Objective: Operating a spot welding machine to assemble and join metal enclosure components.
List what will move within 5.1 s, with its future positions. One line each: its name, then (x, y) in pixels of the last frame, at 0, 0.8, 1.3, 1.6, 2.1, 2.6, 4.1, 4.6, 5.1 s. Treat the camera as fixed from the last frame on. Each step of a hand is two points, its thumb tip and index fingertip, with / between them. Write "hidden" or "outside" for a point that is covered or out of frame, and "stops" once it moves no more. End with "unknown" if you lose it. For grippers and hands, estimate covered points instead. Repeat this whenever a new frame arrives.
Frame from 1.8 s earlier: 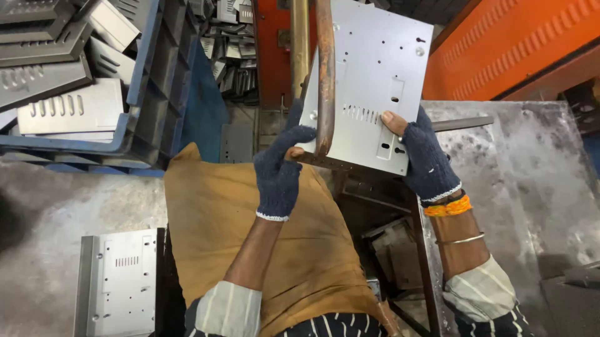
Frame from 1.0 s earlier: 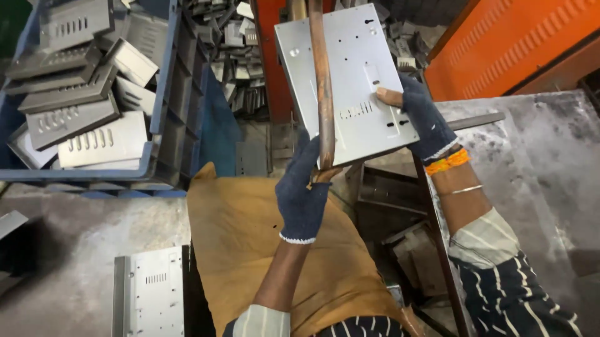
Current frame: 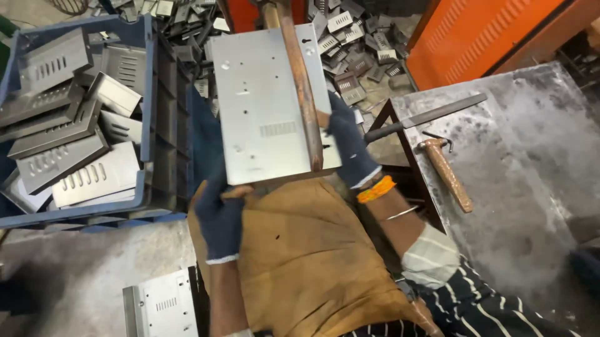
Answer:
folded metal enclosure with vented end: (274, 105) (344, 89) (312, 166) (348, 132) (352, 125) (356, 143) (264, 123) (287, 221) (498, 166)
left hand: (245, 186)/(229, 165) (319, 177)/(300, 147) (296, 148)/(274, 119) (308, 166)/(278, 115) (308, 169)/(282, 122) (239, 169)/(283, 137) (297, 122)/(286, 122) (320, 203)/(306, 207) (512, 249)/(514, 227)
right hand: (321, 113)/(311, 91) (384, 89)/(369, 83) (321, 126)/(335, 140) (323, 138)/(331, 140) (321, 143)/(322, 146) (325, 159)/(332, 159) (333, 136)/(330, 109) (360, 220)/(345, 159) (562, 162)/(550, 182)

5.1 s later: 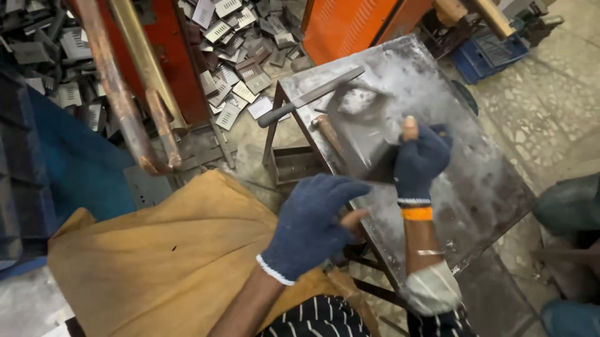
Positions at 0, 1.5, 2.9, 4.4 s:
folded metal enclosure with vented end: (367, 131) (362, 143) stops
perforated metal enclosure chassis: hidden (134, 260) (277, 115) (232, 145)
louvered metal end panel: outside outside (17, 244) (167, 206)
left hand: (363, 210)/(362, 189) outside (17, 253)/(31, 233) (127, 214)/(159, 190)
right hand: (406, 118)/(403, 138) (144, 291)/(103, 276) (277, 141)/(267, 131) (208, 210)/(214, 180)

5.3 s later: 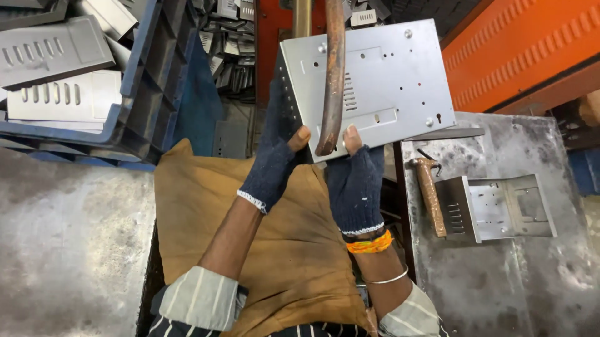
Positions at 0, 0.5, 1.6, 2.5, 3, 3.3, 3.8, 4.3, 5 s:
perforated metal enclosure chassis: (367, 89) (368, 89) (366, 114) (361, 93) (352, 83) (350, 80) (311, 80) (283, 75) (373, 84)
louvered metal end panel: (291, 98) (285, 102) (338, 185) (343, 171) hidden hidden hidden hidden hidden
left hand: (312, 129)/(279, 80) (305, 130)/(275, 81) (295, 153)/(306, 143) (296, 153)/(304, 144) (327, 168)/(311, 133) (310, 162)/(293, 117) (258, 165)/(252, 131) (230, 155)/(221, 126) (320, 169)/(308, 133)
right hand: (352, 132)/(346, 116) (346, 135)/(356, 114) (392, 138)/(387, 122) (386, 122)/(383, 99) (390, 90)/(374, 81) (392, 90)/(379, 76) (347, 99)/(342, 80) (329, 97)/(324, 77) (411, 100)/(394, 82)

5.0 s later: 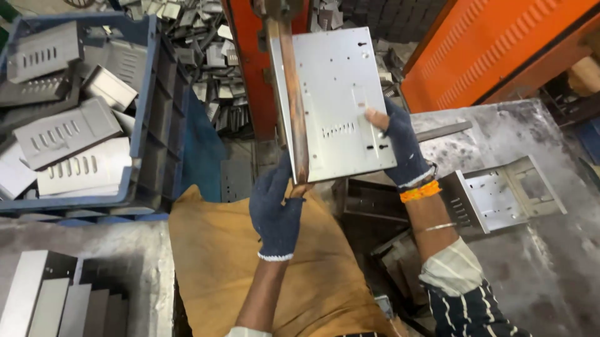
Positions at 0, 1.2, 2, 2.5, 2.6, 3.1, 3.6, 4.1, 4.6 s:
perforated metal enclosure chassis: (336, 105) (304, 150) (318, 148) (308, 269) (304, 265) outside (247, 125) (230, 102) (227, 121)
louvered metal end panel: hidden (285, 167) (281, 163) (271, 221) (279, 224) (321, 226) hidden hidden hidden
left hand: (306, 186)/(288, 156) (295, 178)/(273, 126) (291, 169)/(277, 123) (213, 222)/(234, 200) (228, 244)/(237, 224) (257, 215)/(245, 239) (281, 147)/(262, 151) (280, 143)/(268, 147) (284, 141)/(268, 141)
right hand: (370, 112)/(356, 99) (320, 136)/(341, 151) (316, 131)/(336, 149) (330, 180)/(342, 206) (336, 195)/(337, 215) (373, 222)/(362, 206) (309, 182)/(322, 126) (306, 168)/(314, 128) (318, 147)/(315, 120)

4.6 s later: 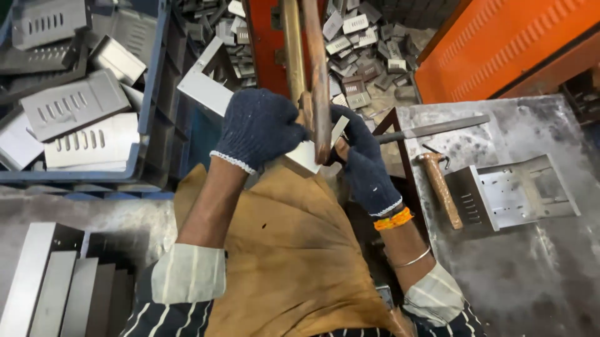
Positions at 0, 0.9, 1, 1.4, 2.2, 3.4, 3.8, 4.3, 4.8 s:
perforated metal enclosure chassis: (262, 117) (456, 281) (516, 272) (555, 195) (480, 231) stops
louvered metal end panel: hidden (430, 234) (510, 257) hidden hidden hidden hidden hidden hidden
perforated metal enclosure chassis: (33, 271) (33, 271) (33, 271) (33, 271) (33, 271) (59, 257) (117, 236) (221, 204) (213, 199)
left hand: (300, 130)/(282, 130) (414, 238)/(391, 252) (484, 278)/(469, 267) (506, 289)/(516, 274) (280, 228)/(282, 216) (72, 281)/(33, 279) (1, 281)/outside (42, 122)/(20, 127) (76, 124)/(34, 136)
right hand: (336, 139)/(333, 110) (447, 202)/(415, 201) (532, 203)/(499, 218) (595, 212)/(577, 229) (333, 216)/(334, 215) (148, 306)/(128, 293) (185, 251)/(175, 219) (246, 244)/(262, 220) (243, 245)/(263, 227)

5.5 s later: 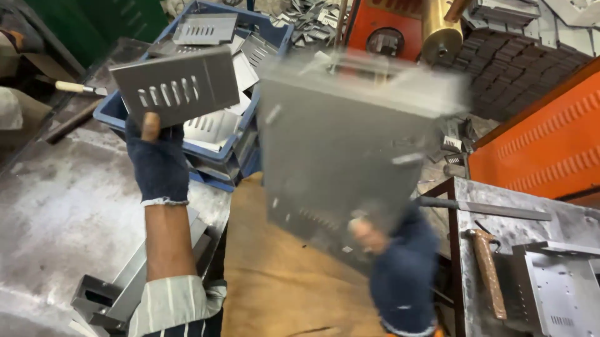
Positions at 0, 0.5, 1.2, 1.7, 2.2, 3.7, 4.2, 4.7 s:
perforated metal enclosure chassis: (352, 159) (526, 202) (433, 205) (441, 205) (453, 171) (437, 189) (447, 177) (452, 154)
grey louvered metal end panel: (176, 88) (299, 208) (358, 221) (363, 218) (375, 169) (382, 239) (412, 232) (415, 218)
left hand: (150, 116)/(143, 105) (302, 195)/(321, 194) (343, 184)/(357, 204) (363, 203)/(359, 188) (397, 204)/(366, 151) (315, 139)/(331, 134) (384, 198)/(397, 183) (382, 187)/(392, 177)
right hand: (360, 226)/(382, 192) (454, 221)/(447, 196) (414, 244)/(420, 223) (417, 247)/(426, 225) (430, 208)/(428, 190) (456, 230)/(443, 207) (484, 196)/(458, 184) (473, 181)/(463, 164)

